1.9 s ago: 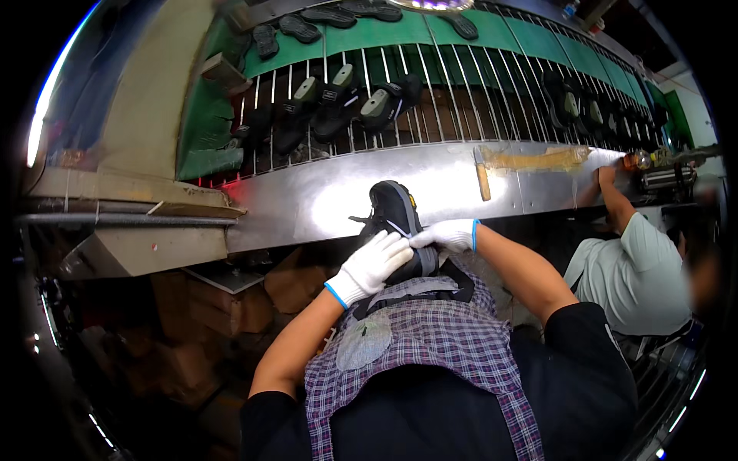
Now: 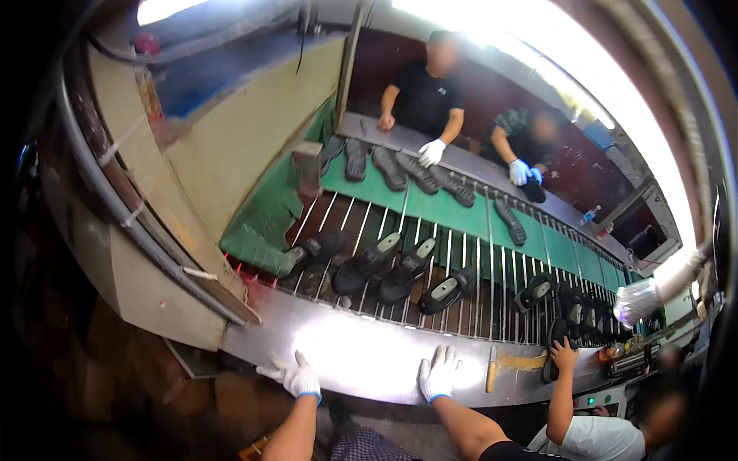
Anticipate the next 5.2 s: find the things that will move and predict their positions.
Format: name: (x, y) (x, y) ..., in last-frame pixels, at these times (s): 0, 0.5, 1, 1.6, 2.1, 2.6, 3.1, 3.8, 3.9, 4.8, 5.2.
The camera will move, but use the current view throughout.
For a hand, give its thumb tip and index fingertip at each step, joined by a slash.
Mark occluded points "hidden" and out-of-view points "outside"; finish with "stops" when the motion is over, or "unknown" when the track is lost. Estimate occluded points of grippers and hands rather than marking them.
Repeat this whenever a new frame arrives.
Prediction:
left hand: (297, 355)/(268, 355) (294, 347)/(265, 352) (309, 338)/(280, 344) (306, 336)/(277, 340) (304, 338)/(275, 340) (292, 341)/(265, 345) (301, 336)/(269, 342) (303, 333)/(274, 337) (303, 333)/(275, 338) (291, 335)/(264, 339) (289, 334)/(261, 339)
right hand: (425, 362)/(444, 347) (432, 374)/(443, 355) (422, 354)/(440, 332) (423, 359)/(438, 336) (431, 369)/(444, 352) (427, 372)/(441, 355) (431, 363)/(444, 347) (432, 355)/(439, 344) stops

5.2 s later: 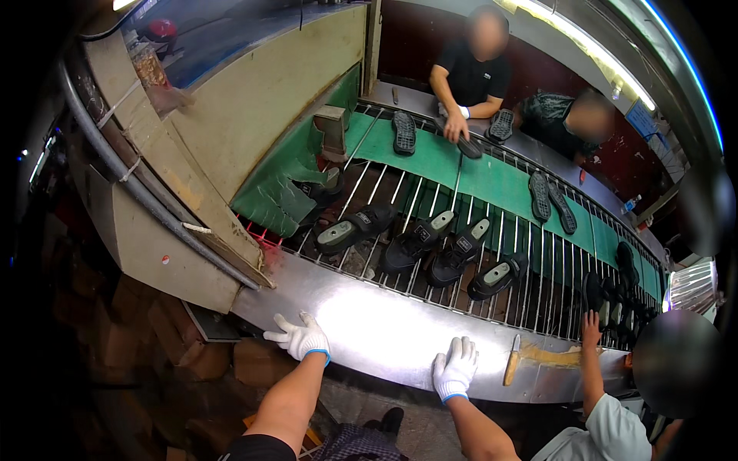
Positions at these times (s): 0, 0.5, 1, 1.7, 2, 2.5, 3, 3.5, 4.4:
gray rubber sole: (404, 133) (404, 133) (404, 133) (404, 133) (404, 133) (392, 184) (391, 182) (341, 304) (343, 341)
gray rubber sole: (460, 138) (460, 138) (460, 138) (460, 138) (460, 138) (392, 179) (392, 177) (351, 299) (358, 342)
left hand: (302, 313)/(273, 316) (301, 312)/(273, 315) (298, 311)/(270, 315) (302, 315)/(273, 317) (305, 319)/(276, 320) (307, 319)/(277, 319) (303, 316)/(273, 316) (335, 304)/(339, 304) (341, 339)/(344, 328)

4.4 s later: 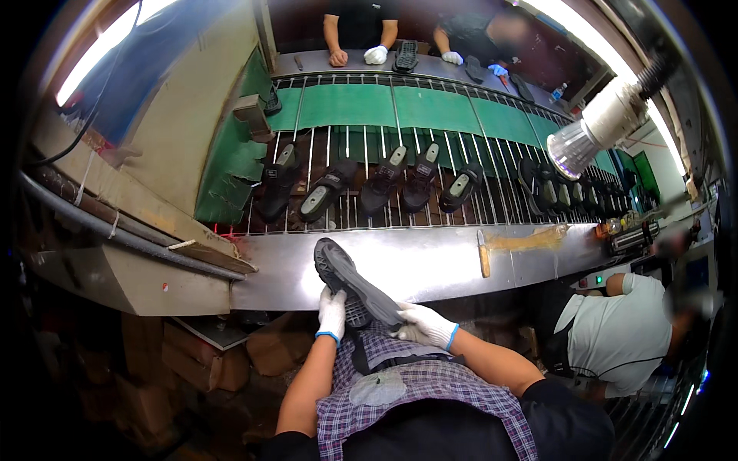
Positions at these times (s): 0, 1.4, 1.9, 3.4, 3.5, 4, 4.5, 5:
black shoe upper on a last: (329, 189) (329, 189) (339, 188) (328, 108) stops
black shoe upper on a last: (383, 182) (383, 182) (383, 182) (383, 182) (383, 182) (383, 182) (402, 180) (417, 251)
gray rubber sole: (346, 290) (305, 277) (303, 283) (297, 250) (290, 259) (286, 273) stops
gray rubber sole: (360, 284) (390, 272) hidden (378, 258) (373, 256) (339, 245) stops
left hand: (343, 291)/(342, 281) (297, 284)/(289, 275) (298, 295)/(287, 288) (309, 254)/(294, 234) (320, 263)/(307, 239) (346, 302)/(334, 283) (362, 303)/(345, 294) (395, 246)/(390, 243)
right hand: (397, 314)/(384, 306) (350, 213)/(352, 211) (310, 200)/(328, 207) (397, 292)/(420, 261) (388, 289)/(408, 259) (382, 203)/(383, 221) (399, 180)/(394, 192) (444, 237)/(443, 183)

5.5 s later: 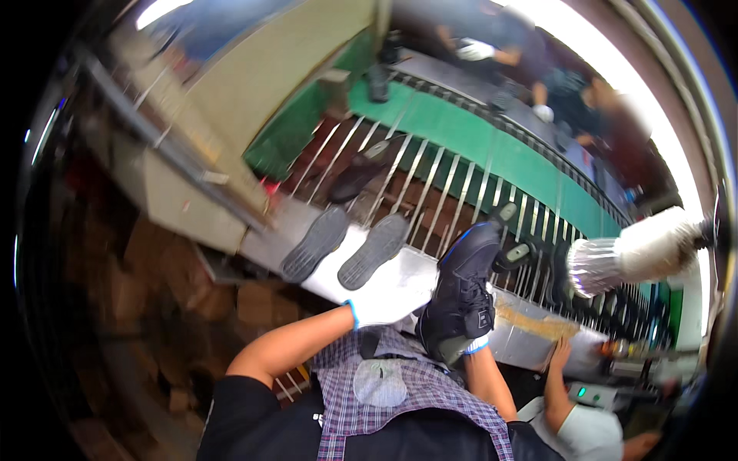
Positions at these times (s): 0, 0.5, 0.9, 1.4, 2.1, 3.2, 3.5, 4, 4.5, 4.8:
black shoe upper on a last: (464, 288) (457, 358) (440, 358) (428, 372) (404, 384) (408, 392) (439, 385) (474, 362) (448, 344) (413, 353)
gray rubber sole: (372, 251) (366, 257) (425, 297) (405, 348) (400, 351) (405, 348) (445, 339) (430, 343) (430, 299) (422, 284)
left hand: (426, 294)/(425, 278) (383, 236)/(376, 213) (429, 266)/(440, 248) (411, 328)/(418, 300) (397, 379)/(416, 331) (393, 378)/(404, 332) (421, 374)/(440, 327) (487, 314)/(501, 273) (410, 322)/(404, 258) (419, 290)/(440, 240)
right hand: (463, 284)/(450, 276) (462, 350)/(449, 338) (459, 344)/(441, 328) (449, 359)/(422, 345) (416, 373)/(393, 363) (415, 368)/(390, 362) (438, 358)/(416, 348) (478, 311)/(465, 298) (478, 265)/(477, 221) (471, 281)/(473, 224)

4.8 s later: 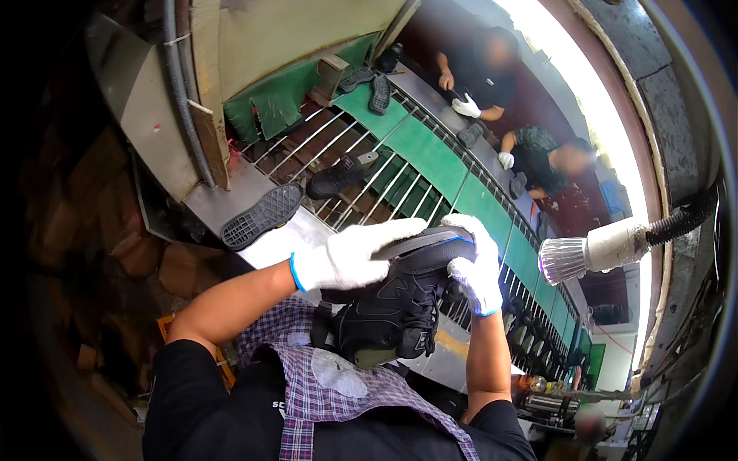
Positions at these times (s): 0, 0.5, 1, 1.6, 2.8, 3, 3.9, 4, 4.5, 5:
black shoe upper on a last: (398, 297) (388, 289) (394, 249) (354, 241) (352, 252) (355, 256) (356, 266) (358, 268) (389, 266) (395, 302)
gray rubber sole: (404, 245) (410, 241) (397, 205) (402, 210) (392, 219) (391, 224) (391, 245) (393, 248) (396, 258) (398, 266)
left hand: (382, 265)/(415, 224) (395, 264)/(428, 226) (381, 239)/(410, 168) (379, 199)/(399, 181) (398, 186)/(390, 181) (401, 192)/(388, 184) (399, 195)/(390, 188) (398, 196)/(390, 189) (460, 180)/(457, 164) (378, 286)/(384, 254)
right hand: (440, 263)/(448, 219) (443, 256)/(453, 225) (444, 226)/(425, 214) (392, 253)/(417, 229) (385, 254)/(406, 221) (392, 252)/(408, 224) (376, 320)/(385, 273) (379, 327)/(392, 282) (412, 222)/(429, 193) (471, 250)/(455, 242)

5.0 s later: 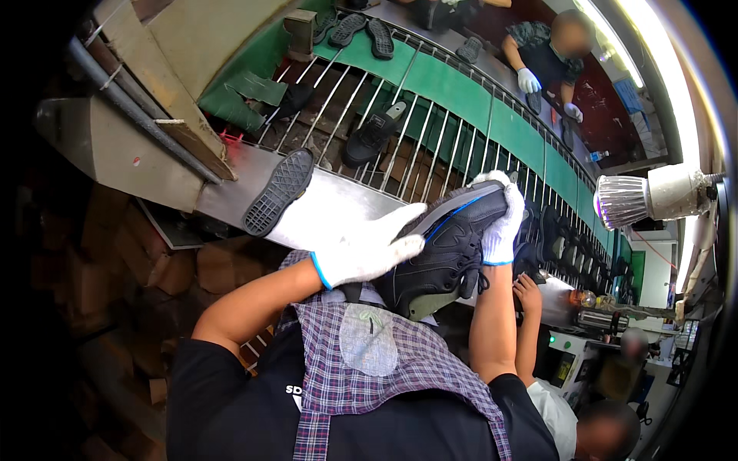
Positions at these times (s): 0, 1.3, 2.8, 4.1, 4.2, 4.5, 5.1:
black shoe upper on a last: (441, 256) (437, 247) (429, 243) (403, 215) (400, 213) (394, 208) (415, 211)
gray rubber sole: (436, 216) (445, 200) (422, 212) (401, 206) (395, 201) (386, 197) (412, 202)
left hand: (420, 244)/(418, 205) (424, 220)/(447, 174) (431, 198)/(429, 192) (390, 233)/(388, 190) (389, 227)/(385, 184) (382, 227)/(376, 177) (407, 236)/(404, 181)
right hand: (510, 185)/(491, 177) (505, 183)/(489, 178) (514, 181)/(491, 175) (426, 201)/(425, 181) (415, 201)/(419, 182) (406, 196)/(413, 182) (432, 207)/(433, 193)

